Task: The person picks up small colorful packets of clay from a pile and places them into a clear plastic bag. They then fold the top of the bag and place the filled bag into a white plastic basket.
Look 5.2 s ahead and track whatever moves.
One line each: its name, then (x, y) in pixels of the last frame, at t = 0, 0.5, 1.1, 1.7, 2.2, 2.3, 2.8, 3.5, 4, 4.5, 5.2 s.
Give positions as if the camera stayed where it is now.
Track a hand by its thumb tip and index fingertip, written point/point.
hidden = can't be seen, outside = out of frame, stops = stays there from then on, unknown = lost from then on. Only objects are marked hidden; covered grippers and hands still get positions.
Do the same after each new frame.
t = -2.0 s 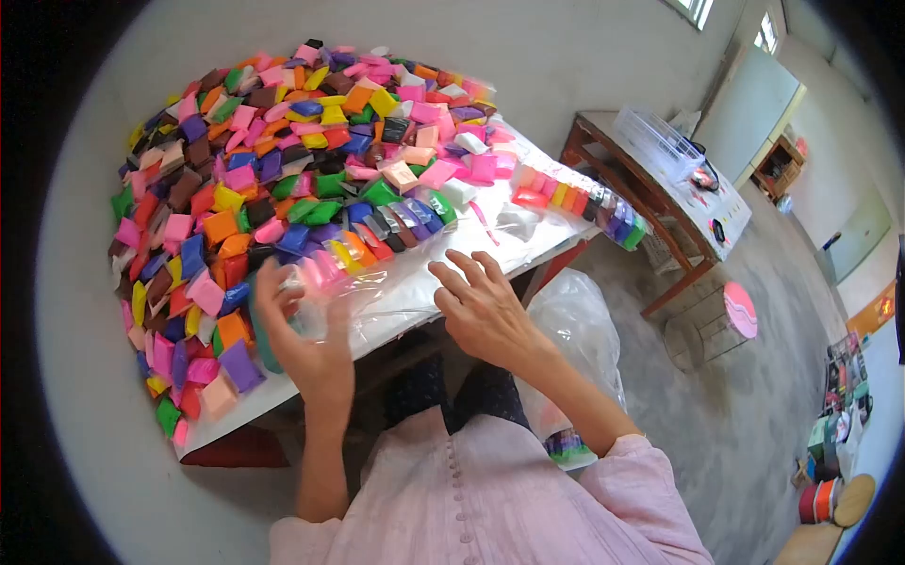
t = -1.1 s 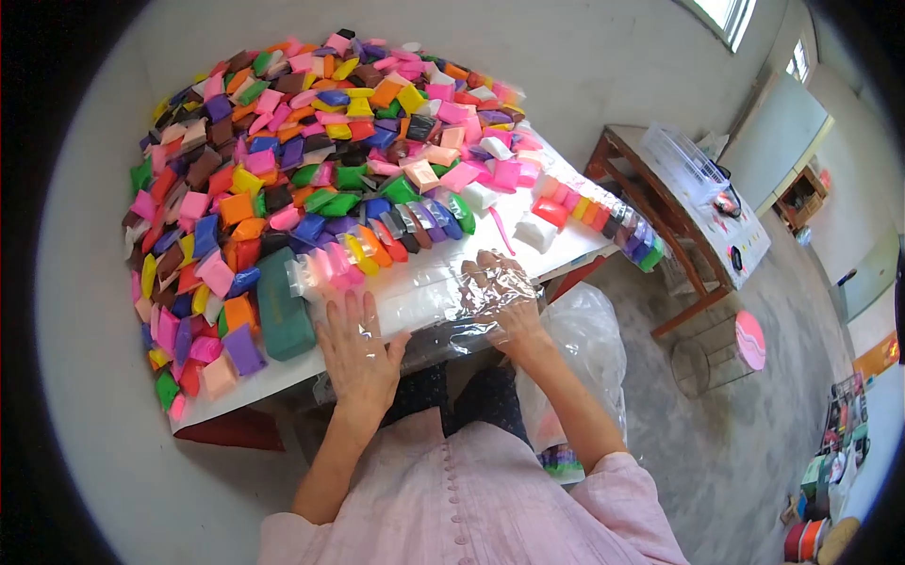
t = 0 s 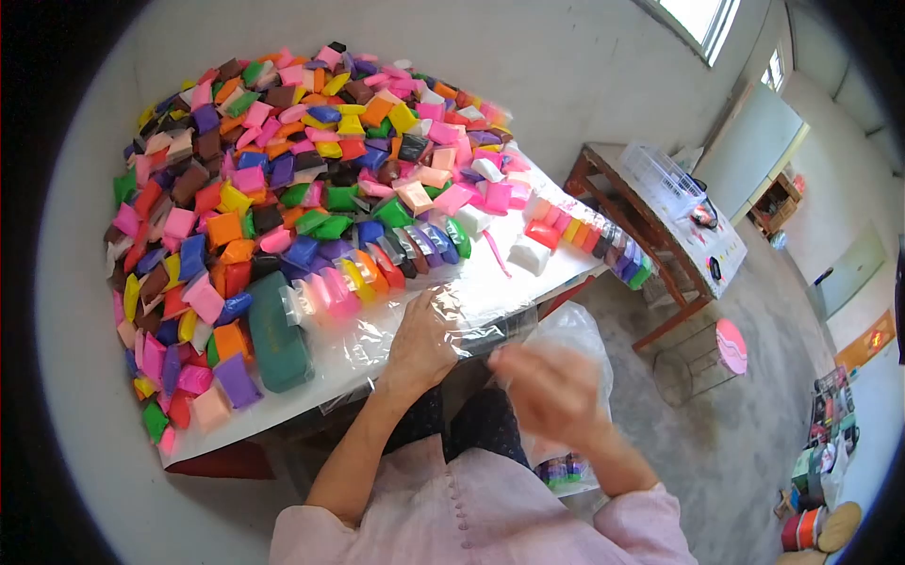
clear plastic bag: (413, 328) (409, 320) (410, 328) (407, 322) (402, 318) (407, 314) (430, 318) (426, 307) (430, 308) (429, 312) (416, 317)
blue and green clay packets: (448, 240) (444, 237) (457, 235) (494, 365) (477, 291) (479, 286) (485, 272) (491, 264) (494, 258) (481, 249) (481, 249)
left hand: (454, 335)/(458, 310) (450, 326)/(454, 297) (456, 338)/(466, 321) (455, 312)/(459, 275) (432, 298)/(444, 288) (439, 300)/(445, 289) (452, 312)/(455, 289) (478, 281)/(455, 270) (474, 292)/(459, 272) (464, 299)/(464, 273) (472, 300)/(462, 273)
right hand: (510, 378)/(498, 352) (447, 269)/(427, 213) (458, 243)/(460, 221) (495, 380)/(501, 353) (473, 308)/(487, 282) (475, 304)/(488, 278) (474, 301)/(511, 278) (483, 303)/(516, 275) (500, 293)/(512, 277) (529, 312)/(525, 296) (390, 242)/(420, 224)

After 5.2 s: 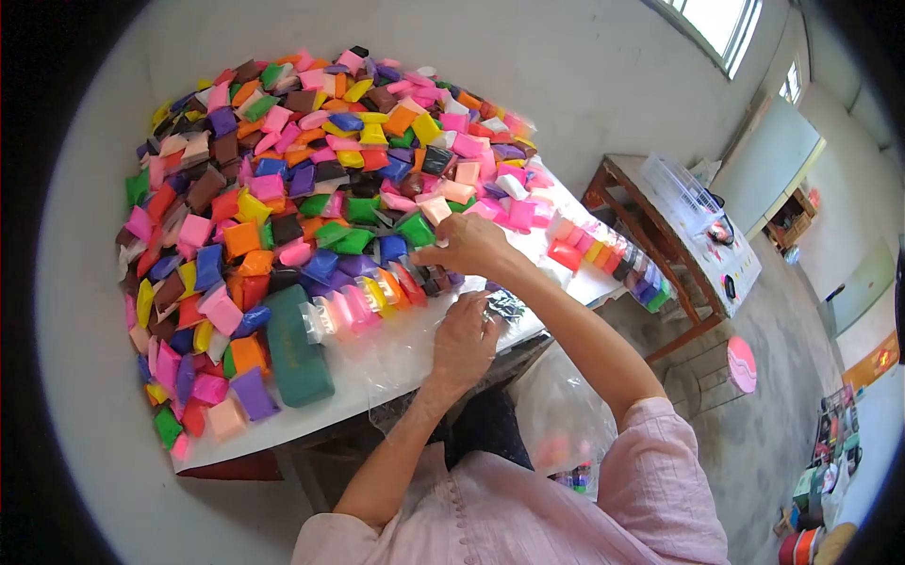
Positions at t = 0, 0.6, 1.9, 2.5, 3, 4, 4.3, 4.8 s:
clear plastic bag: (438, 339) (443, 340) (445, 333) (441, 327) (424, 337) (435, 330) (430, 327) (432, 317)
purple and brown clay packets: (440, 274) (514, 247) (495, 296) (478, 287) stops
red and black clay packets: (413, 281) (413, 281) (413, 281) (413, 281) (414, 290) (504, 356) (488, 324) (472, 321)
left hand: (493, 322)/(485, 294) (483, 325)/(486, 302) (463, 319)/(456, 300) (471, 329)/(465, 309) (471, 332)/(468, 305) (459, 319)/(455, 298) (453, 313)/(452, 293) (447, 310)/(442, 291)
right hand: (414, 263)/(444, 243) (514, 254)/(530, 238) (490, 324)/(513, 300) (506, 343)/(522, 328) (397, 276)/(433, 264) (505, 362)/(515, 330) (488, 328)/(501, 300) (462, 328)/(482, 293)

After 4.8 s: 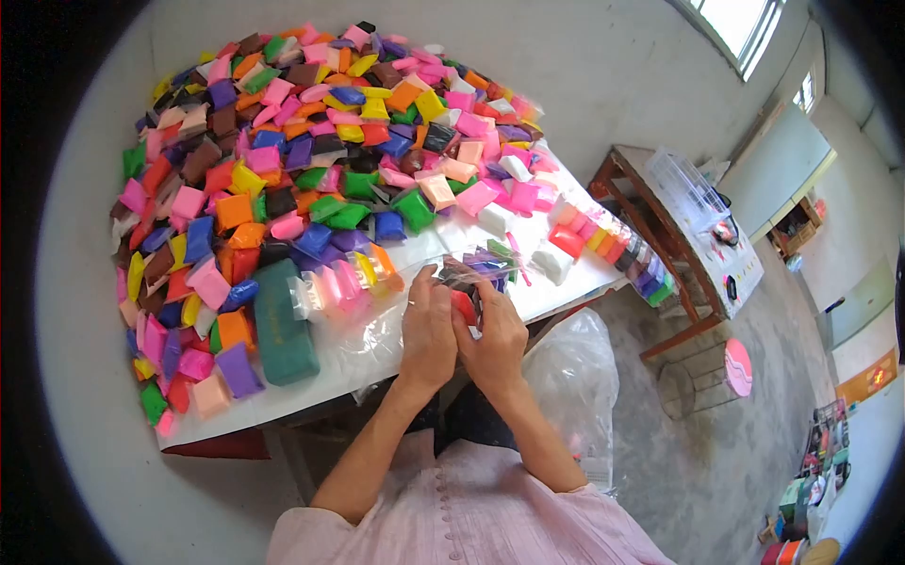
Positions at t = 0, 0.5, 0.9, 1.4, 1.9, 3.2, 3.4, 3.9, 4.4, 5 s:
red and black clay packets: (465, 302) (444, 285) (448, 276) stops
yellow and orange clay packets: (378, 268) (378, 268) (378, 268) (378, 268) (375, 278) (449, 312) (439, 297) (423, 287) (410, 283) (380, 302)
left hand: (440, 290)/(436, 270) (445, 320)/(431, 297) (448, 314)/(436, 292) (445, 313)/(428, 284) (444, 320)/(432, 284) (414, 292)/(423, 271) (422, 299)/(411, 275) (417, 312)/(409, 299) (416, 322)/(405, 289) (422, 329)/(419, 298)
right hand: (455, 310)/(478, 274) (457, 307)/(473, 275) (466, 306)/(477, 287) (488, 313)/(491, 300) (355, 271)/(384, 248) (461, 316)/(470, 294) (446, 312)/(463, 287) (433, 312)/(453, 285) (440, 322)/(454, 294) (322, 286)/(358, 265)

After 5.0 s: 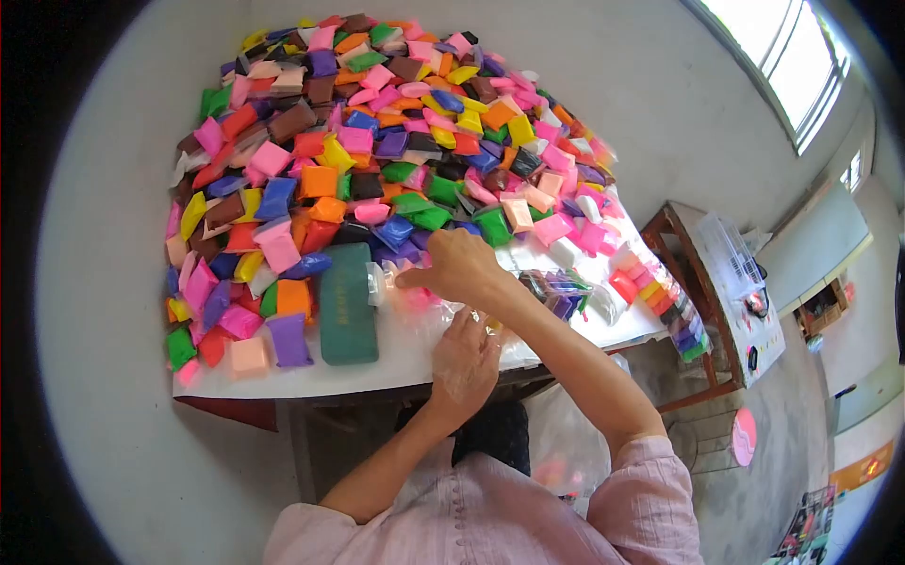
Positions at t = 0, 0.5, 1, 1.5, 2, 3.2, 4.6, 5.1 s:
clear plastic bag: (488, 314) (489, 320) (496, 308) (501, 306) (503, 304) (506, 299) (494, 305) (494, 303)
pink clay packets: (419, 290) (422, 271) (504, 350) (498, 347) (483, 306) hidden (474, 303) (474, 303)
white and peach clay packets: (385, 282) (385, 282) (385, 282) (385, 282) (385, 282) (384, 287) (476, 352) (467, 333)
left hand: (491, 341)/(493, 312) (488, 335)/(488, 315) (472, 324)/(479, 294) (458, 307)/(478, 288) (485, 324)/(472, 304) (485, 359)/(472, 330) (491, 382)/(480, 344) (484, 388)/(478, 359)
right hand: (402, 278)/(440, 266) (422, 269)/(442, 249) (508, 361)/(522, 333) (501, 362)/(528, 327) (481, 327)/(516, 296) (364, 277)/(409, 274) (485, 360)/(496, 333) (474, 339)/(488, 317)

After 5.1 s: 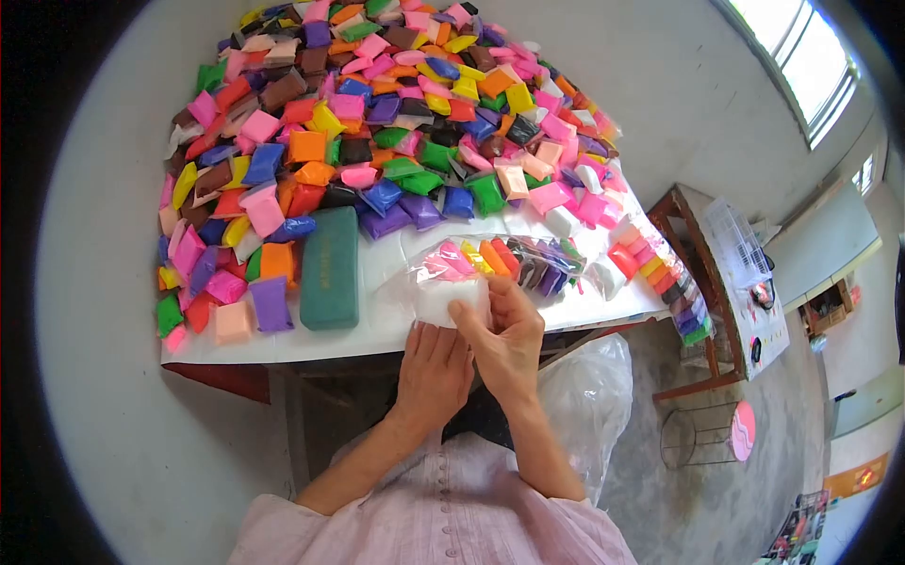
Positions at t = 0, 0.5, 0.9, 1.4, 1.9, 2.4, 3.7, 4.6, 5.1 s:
clear plastic bag: (481, 268) (476, 269) (471, 269) (483, 256) (484, 253) (485, 248) (475, 251) (505, 244) (503, 236)
purple and brown clay packets: (542, 266) (542, 266) (542, 266) (542, 262) (546, 261) (548, 262) (545, 263) (547, 249) (547, 241)
red and black clay packets: (513, 260) (513, 260) (513, 260) (515, 257) (517, 254) (519, 254) (516, 254) (521, 243) (520, 234)
yellow and orange clay packets: (485, 258) (485, 258) (485, 258) (489, 253) (489, 249) (490, 245) (490, 250) (496, 237) (495, 231)
pink clay packets: (450, 261) (450, 261) (450, 261) (454, 245) (455, 241) (456, 234) (458, 245) (467, 235) (466, 229)
white and peach clay packets: (451, 299) (438, 294) (428, 288) (422, 265) (419, 257) (422, 246) (419, 254) (424, 241) (425, 233)
left hand: (467, 359)/(462, 327) (467, 377)/(463, 332) (421, 376)/(423, 340) (397, 275)/(386, 248) (397, 270)/(388, 253) (397, 268)/(396, 272) (414, 276)/(394, 269) (524, 351)/(567, 303) (529, 338)/(560, 293)
right hand: (454, 303)/(471, 281) (439, 309)/(464, 285) (424, 301)/(453, 289) (421, 284)/(447, 280) (418, 278)/(443, 278) (415, 260)/(430, 259) (472, 314)/(483, 313) (590, 281)/(587, 265) (582, 288)/(596, 252)

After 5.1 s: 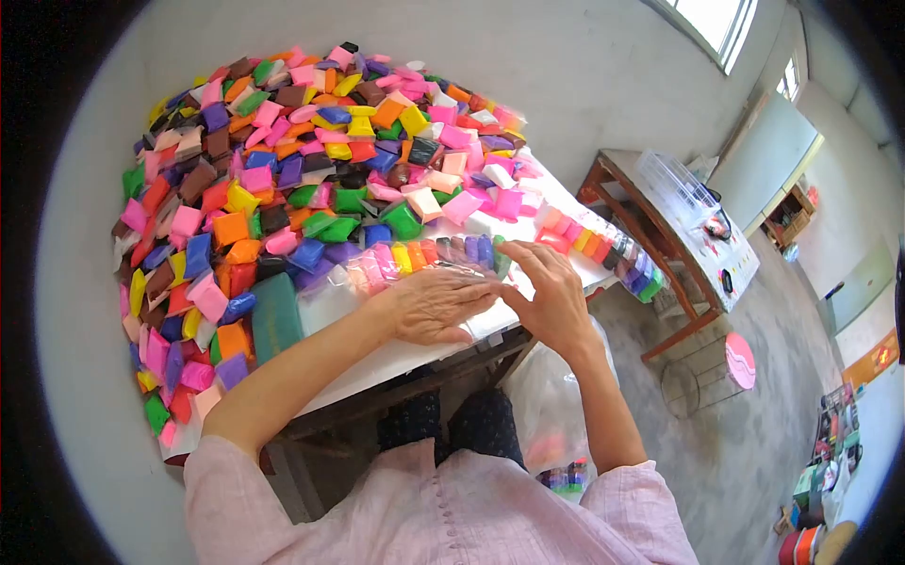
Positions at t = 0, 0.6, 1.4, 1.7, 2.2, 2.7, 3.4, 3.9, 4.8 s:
clear plastic bag: (417, 260) (411, 256) (411, 263) (410, 263) (406, 264) (407, 262) (414, 269) (446, 259) (448, 262)
yellow and orange clay packets: (409, 257) (406, 256) (407, 264) (407, 264) (409, 265) (408, 265) (412, 273) (412, 282) (414, 297)
pink clay packets: (378, 266) (376, 265) (378, 271) (378, 272) (378, 272) (379, 272) (381, 281) (384, 289) (388, 302)
left hand: (473, 345)/(492, 295) (473, 337)/(490, 289) (357, 311)/(321, 300) (362, 305)/(336, 309) (357, 305)/(345, 308) (351, 296)/(340, 302) (336, 282)/(326, 298) (460, 285)/(451, 227) (459, 289)/(462, 237)
right hand: (504, 285)/(505, 247) (514, 289)/(525, 258) (471, 280)/(511, 234) (463, 279)/(500, 228) (460, 272)/(493, 229) (456, 263)/(499, 231) (462, 259)/(510, 256) (503, 278)/(506, 235) (500, 279)/(500, 252)

